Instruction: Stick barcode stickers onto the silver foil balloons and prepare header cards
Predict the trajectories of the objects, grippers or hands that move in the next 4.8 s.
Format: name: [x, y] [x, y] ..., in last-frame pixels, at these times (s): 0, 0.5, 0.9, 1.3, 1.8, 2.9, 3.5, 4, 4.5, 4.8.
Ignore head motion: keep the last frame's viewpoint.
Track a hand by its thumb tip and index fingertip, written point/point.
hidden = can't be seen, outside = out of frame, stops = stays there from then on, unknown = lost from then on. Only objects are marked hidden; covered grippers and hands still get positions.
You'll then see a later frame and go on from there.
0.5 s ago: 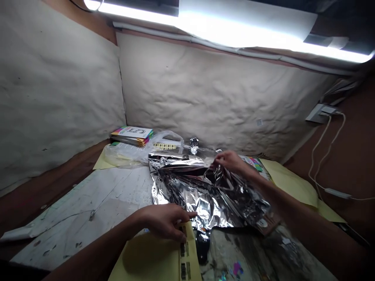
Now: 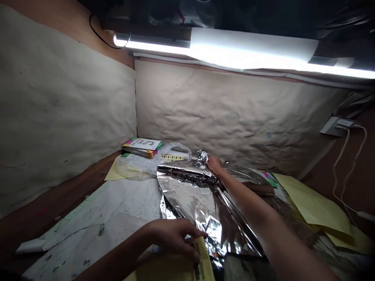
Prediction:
yellow sticker backing sheet: [173, 267] [195, 245] [197, 253] [196, 254] [191, 257] [178, 240] [170, 238] [165, 269] outside outside
silver foil balloon: [210, 212] [210, 212] [210, 212] [210, 212] [210, 212] [210, 212] [210, 212] [210, 212] [219, 210] [219, 211]
small barcode sticker: hidden hidden hidden hidden [199, 202] [215, 205] [215, 233] [215, 238] [220, 239] [223, 240]
left hand: [198, 270]/[200, 259] [195, 196]/[195, 197] [199, 199]/[198, 199] [200, 200]/[198, 197] [201, 204]/[195, 211] [183, 185]/[184, 191] [177, 182]/[182, 187] [190, 208]/[186, 213] [194, 232]/[184, 236] [191, 232]/[183, 229]
right hand: [204, 159]/[206, 158] [206, 210]/[203, 202] [213, 209]/[216, 216] [209, 206]/[215, 217] [202, 206]/[201, 204] [221, 210]/[221, 213] [215, 235]/[219, 239] [217, 236]/[217, 238] [228, 249]/[229, 251] [227, 236]/[230, 239]

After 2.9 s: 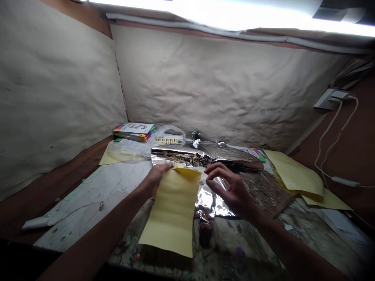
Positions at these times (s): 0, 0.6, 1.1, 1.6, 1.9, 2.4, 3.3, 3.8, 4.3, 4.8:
yellow sticker backing sheet: [172, 209] [165, 208] [160, 230] [155, 241] [152, 244] [154, 252] [157, 256] [156, 259] [156, 261] [157, 258]
silver foil balloon: [208, 183] [208, 183] [208, 183] [205, 180] [205, 181] [204, 181] [203, 180] [203, 178] [201, 179] [202, 182]
small barcode sticker: [203, 178] [206, 202] [206, 205] [209, 206] [211, 206] [204, 205] [203, 205] [203, 201] [204, 208] hidden
left hand: [175, 164]/[177, 169] [170, 161]/[175, 165] [181, 182]/[178, 187] [185, 201]/[176, 205] [182, 201]/[175, 199] [192, 224]/[178, 222] [192, 229]/[184, 236] [191, 229]/[188, 238] [191, 230]/[196, 227] unknown
right hand: [208, 181]/[209, 184] [206, 203]/[209, 206] [207, 203]/[207, 205] [215, 212]/[216, 213] [214, 202]/[217, 204] [205, 205]/[207, 208] [207, 207]/[206, 207] [208, 206]/[203, 196] [209, 207]/[204, 200] [213, 204]/[209, 201]

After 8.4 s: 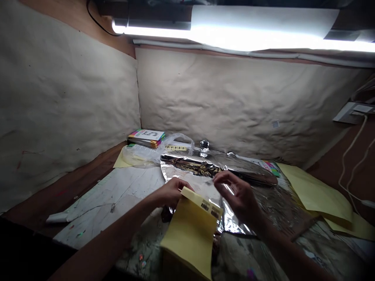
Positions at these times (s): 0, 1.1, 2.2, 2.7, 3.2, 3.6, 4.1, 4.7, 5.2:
yellow sticker backing sheet: [192, 233] [159, 268] [159, 269] [173, 268] [180, 266] [194, 257] [200, 260] [198, 264] [196, 245]
silver foil balloon: [218, 199] [218, 199] [208, 186] [208, 185] [208, 177] [208, 184] [212, 185] [210, 166] [217, 158]
small barcode sticker: [211, 183] [214, 222] hidden hidden hidden hidden hidden hidden hidden
small barcode sticker: [206, 205] outside outside [215, 274] [215, 277] [223, 249] [225, 255] [224, 263] [213, 215]
small barcode sticker: [216, 212] hidden hidden outside [230, 278] [235, 266] [238, 270] [235, 277] [223, 221]
left hand: [191, 201]/[194, 199] [182, 247]/[197, 257] [184, 245]/[197, 251] [194, 242]/[206, 245] [192, 244]/[208, 249] [200, 228]/[210, 228] [204, 233]/[212, 232] [203, 242]/[214, 241] [200, 245]/[213, 243]
right hand: [215, 184]/[215, 186] [223, 219]/[215, 212] [223, 197]/[225, 201] [221, 211]/[226, 210] [218, 172]/[226, 171] [219, 203]/[228, 206] [224, 205]/[226, 205] [217, 152]/[220, 156] [206, 145]/[208, 144]

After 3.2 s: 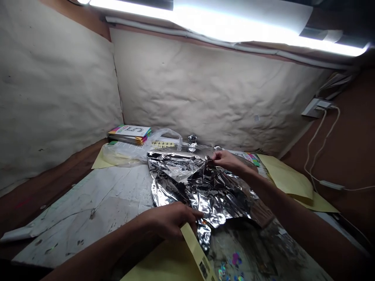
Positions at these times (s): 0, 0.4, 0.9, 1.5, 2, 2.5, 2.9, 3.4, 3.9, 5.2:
yellow sticker backing sheet: [170, 264] [184, 253] [190, 254] [188, 258] [186, 240] [189, 212] [190, 224] [185, 227] [186, 230] [168, 265]
silver foil balloon: [196, 172] [197, 179] [200, 180] [199, 160] [206, 152] [212, 154] stops
small barcode sticker: [204, 268] [212, 241] [214, 245] [213, 253] [202, 209] [194, 177] [192, 180] [190, 185] [190, 186] [206, 214]
small barcode sticker: [219, 267] [223, 254] [226, 258] [224, 265] [212, 213] [204, 178] [202, 180] hidden hidden hidden
left hand: [182, 240]/[198, 242] [190, 223]/[199, 222] [194, 228]/[202, 226] [193, 236]/[204, 233] [190, 239]/[202, 235] [176, 182]/[182, 175] [187, 187]/[186, 167] [188, 185]/[188, 183] [188, 186]/[190, 186] [186, 261]/[195, 254]
right hand: [206, 166]/[214, 165] [208, 197]/[216, 198] [213, 197]/[215, 198] [205, 146]/[208, 150] [195, 140]/[197, 139] [206, 163]/[195, 173] [199, 183]/[199, 189] [193, 185]/[191, 183] [194, 187]/[191, 185] [205, 210]/[206, 207]

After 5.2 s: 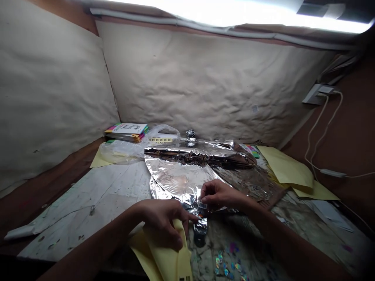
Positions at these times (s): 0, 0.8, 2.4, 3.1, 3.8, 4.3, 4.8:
yellow sticker backing sheet: [164, 254] [162, 259] [167, 227] [172, 214] [173, 218] [175, 220] [168, 220]
silver foil balloon: [199, 177] [199, 177] [206, 147] stops
left hand: [181, 251]/[191, 244] [179, 249]/[186, 245] [184, 203]/[186, 198] [178, 179]/[178, 172] [175, 177]/[176, 177] [176, 176]/[175, 178] [176, 187]/[175, 190]
right hand: [201, 202]/[203, 199] [208, 208]/[203, 207] [192, 138]/[193, 137] [185, 177]/[182, 176] [182, 177]/[182, 176] [181, 174]/[181, 176] [191, 181]/[194, 180]

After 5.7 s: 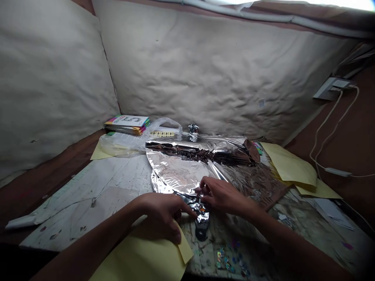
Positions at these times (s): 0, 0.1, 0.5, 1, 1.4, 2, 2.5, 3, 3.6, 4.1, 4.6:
yellow sticker backing sheet: [144, 256] [143, 255] [143, 255] [153, 248] [158, 251] [157, 250] [154, 251] [153, 253] [148, 254] [144, 258] [141, 259]
small barcode sticker: [199, 191] [201, 188] hidden hidden hidden hidden hidden hidden [200, 203] [202, 202] [204, 201]
left hand: [178, 246]/[199, 216] [177, 245]/[198, 216] [177, 247]/[198, 216] [195, 210]/[199, 189] [196, 209]/[198, 190] [193, 211]/[197, 191] [191, 213]/[196, 192] [191, 214]/[196, 192] [189, 215]/[194, 193] [185, 229]/[199, 210] [186, 235]/[198, 208]
right hand: [204, 197]/[202, 189] [207, 193]/[207, 186] [213, 208]/[204, 202] [209, 208]/[205, 211] [210, 210]/[205, 214] [202, 192]/[195, 193] [203, 193]/[200, 195] [203, 192]/[202, 195] [208, 186]/[203, 180] [208, 211]/[199, 198] [215, 203]/[210, 202]

